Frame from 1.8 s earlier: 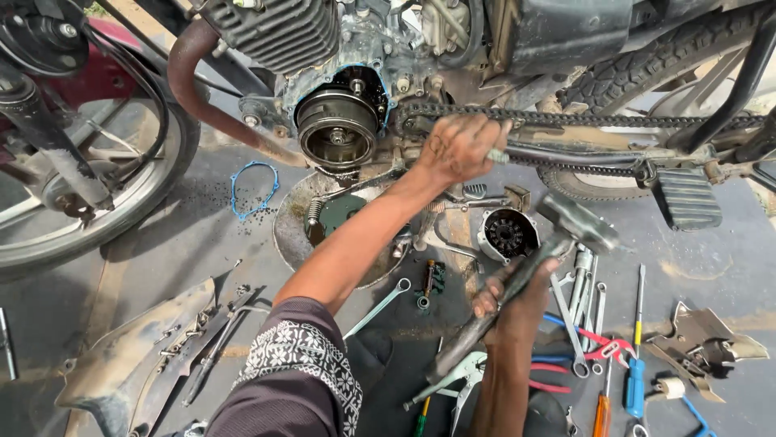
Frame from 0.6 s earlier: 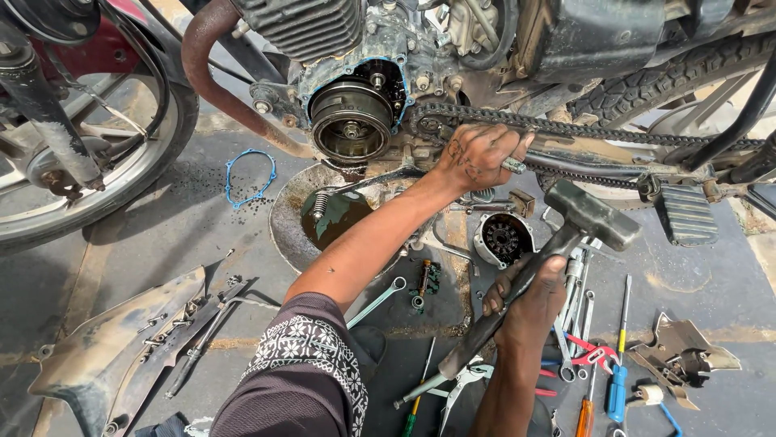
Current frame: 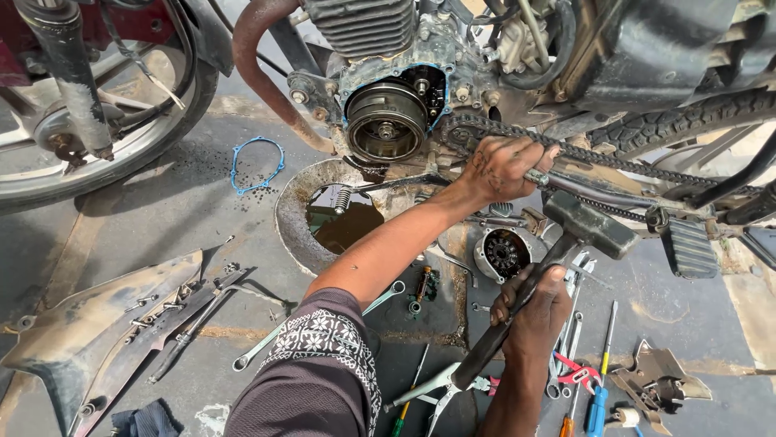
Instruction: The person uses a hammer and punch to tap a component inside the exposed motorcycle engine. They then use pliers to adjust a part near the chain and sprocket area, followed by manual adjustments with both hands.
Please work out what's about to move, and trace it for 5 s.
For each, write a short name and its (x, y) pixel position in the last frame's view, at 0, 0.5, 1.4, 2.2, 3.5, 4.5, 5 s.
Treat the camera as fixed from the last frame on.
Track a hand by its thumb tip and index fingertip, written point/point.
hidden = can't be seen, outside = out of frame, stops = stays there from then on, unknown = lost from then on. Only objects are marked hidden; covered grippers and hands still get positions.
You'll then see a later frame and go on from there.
steel club hammer: (548, 267) (554, 260) (678, 309) (592, 310) (551, 270) (657, 352) (606, 329)
slim metal punch: (519, 169) (518, 166) (521, 192) (513, 174) (506, 177) (520, 208) (516, 185)
left hand: (533, 166)/(541, 154) (553, 168)/(541, 157) (547, 176)/(539, 180) (545, 175)/(542, 157) (537, 179)/(518, 169) (553, 209)/(536, 205) (538, 192)/(539, 178)
right hand: (564, 272)/(521, 279) (569, 270)/(525, 281) (699, 329)/(630, 311) (619, 318)/(562, 317) (558, 277)/(525, 292) (691, 369)/(620, 350) (638, 339)/(576, 332)

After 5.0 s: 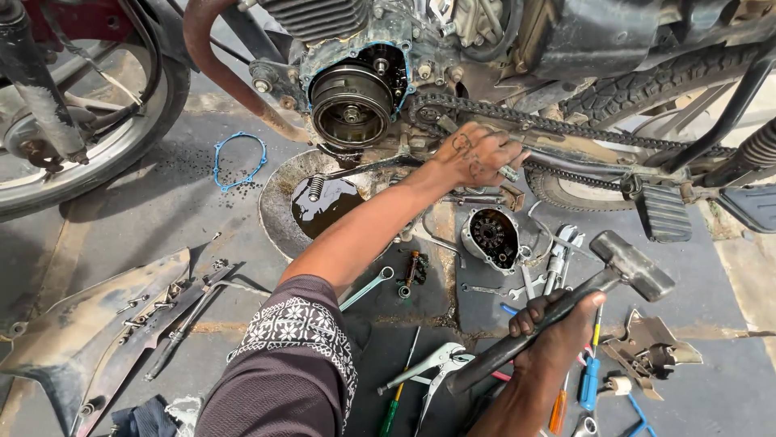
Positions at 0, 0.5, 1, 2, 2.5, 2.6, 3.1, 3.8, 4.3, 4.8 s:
steel club hammer: (582, 295) (562, 277) (563, 229) (561, 209) (549, 205) (536, 203) (628, 278) (614, 275) (620, 253) (568, 219)
left hand: (512, 166)/(511, 152) (507, 162)/(518, 143) (513, 154)/(512, 149) (512, 160)/(513, 146) (516, 148)/(509, 143) (514, 147)/(511, 142) (505, 149)/(514, 141) (510, 147)/(513, 145) (517, 147)/(508, 149) (511, 165)/(515, 157)
right hand: (612, 302)/(554, 301) (577, 279)/(525, 286) (538, 241)/(493, 247) (543, 244)/(496, 247) (523, 240)/(486, 247) (524, 244)/(487, 247) (624, 313)/(568, 283) (606, 294)/(551, 286) (590, 283)/(533, 280) (526, 247)/(510, 258)

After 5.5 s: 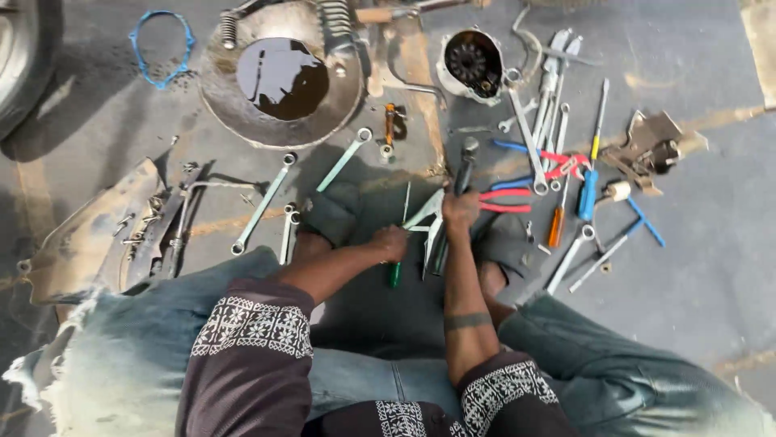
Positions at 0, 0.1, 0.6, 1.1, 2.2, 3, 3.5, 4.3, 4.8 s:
steel club hammer: (460, 188) (454, 199) (426, 228) stops
red-handled cutting pliers: (495, 200) (495, 200) (492, 209) (499, 232) hidden outside outside outside outside
left hand: (399, 251)/(402, 243) (398, 254)/(399, 246) (394, 253)/(397, 243) (391, 186)/(389, 182) (329, 97)/(356, 70) (369, 2)/(361, 18) outside/(358, 12) outside/(368, 5) outside
right hand: (447, 186)/(465, 195) (441, 189)/(458, 200) (479, 212)/(479, 192) (485, 200)/(488, 187) (365, 111)/(370, 100) (390, 62)/(364, 67) (396, 52)/(369, 64) (372, 75)/(370, 79) (384, 57)/(365, 76)

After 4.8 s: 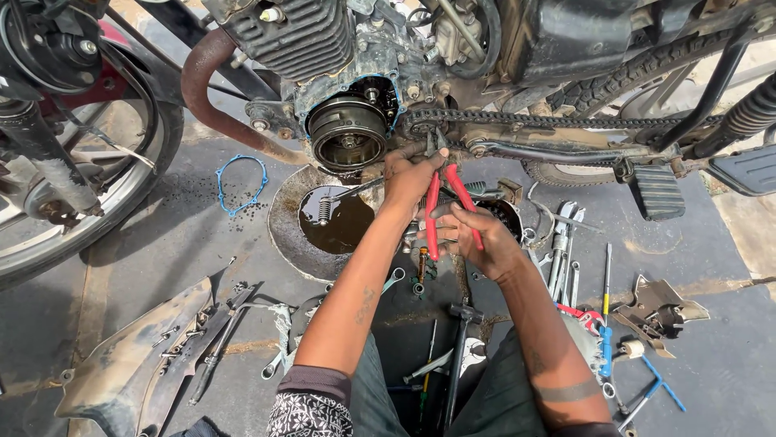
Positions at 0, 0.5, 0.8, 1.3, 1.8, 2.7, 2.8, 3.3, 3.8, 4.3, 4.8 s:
red-handled cutting pliers: (443, 185) (450, 187) (455, 188) (464, 190) (458, 187) (457, 189) (455, 187) (460, 203) (481, 206) (497, 213) (488, 242)
left hand: (445, 153)/(436, 149) (449, 153)/(438, 150) (452, 150)/(440, 152) (450, 150)/(442, 155) (449, 151)/(440, 144) (445, 149)/(442, 144) (444, 149)/(442, 144) (442, 151)/(433, 139) (442, 153)/(432, 138) (439, 155)/(433, 143) (424, 147)/(423, 144)
right hand: (455, 205)/(433, 215) (450, 214)/(436, 217) (465, 202)/(435, 207) (465, 203)/(438, 216) (445, 206)/(443, 216) (456, 218)/(459, 213) (450, 219)/(463, 218) (469, 200)/(451, 205) (476, 198)/(452, 203) (476, 206)/(450, 204) (454, 245)/(453, 251)

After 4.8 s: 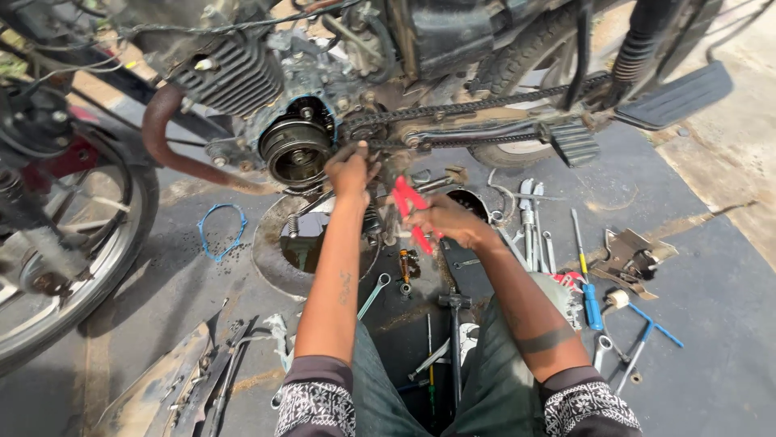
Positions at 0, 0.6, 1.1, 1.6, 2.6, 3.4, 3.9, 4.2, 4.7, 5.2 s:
red-handled cutting pliers: (406, 202) (452, 319) (425, 296) stops
left hand: (363, 147)/(363, 145) (348, 130)/(352, 132) (354, 137)/(356, 138) (359, 139)/(359, 138) (357, 137)/(360, 143) (362, 137)/(363, 138) stops
right hand: (406, 226)/(409, 233) (455, 324)/(458, 322) (430, 252)/(434, 255) (378, 147)/(375, 152) (375, 130)/(373, 133) stops

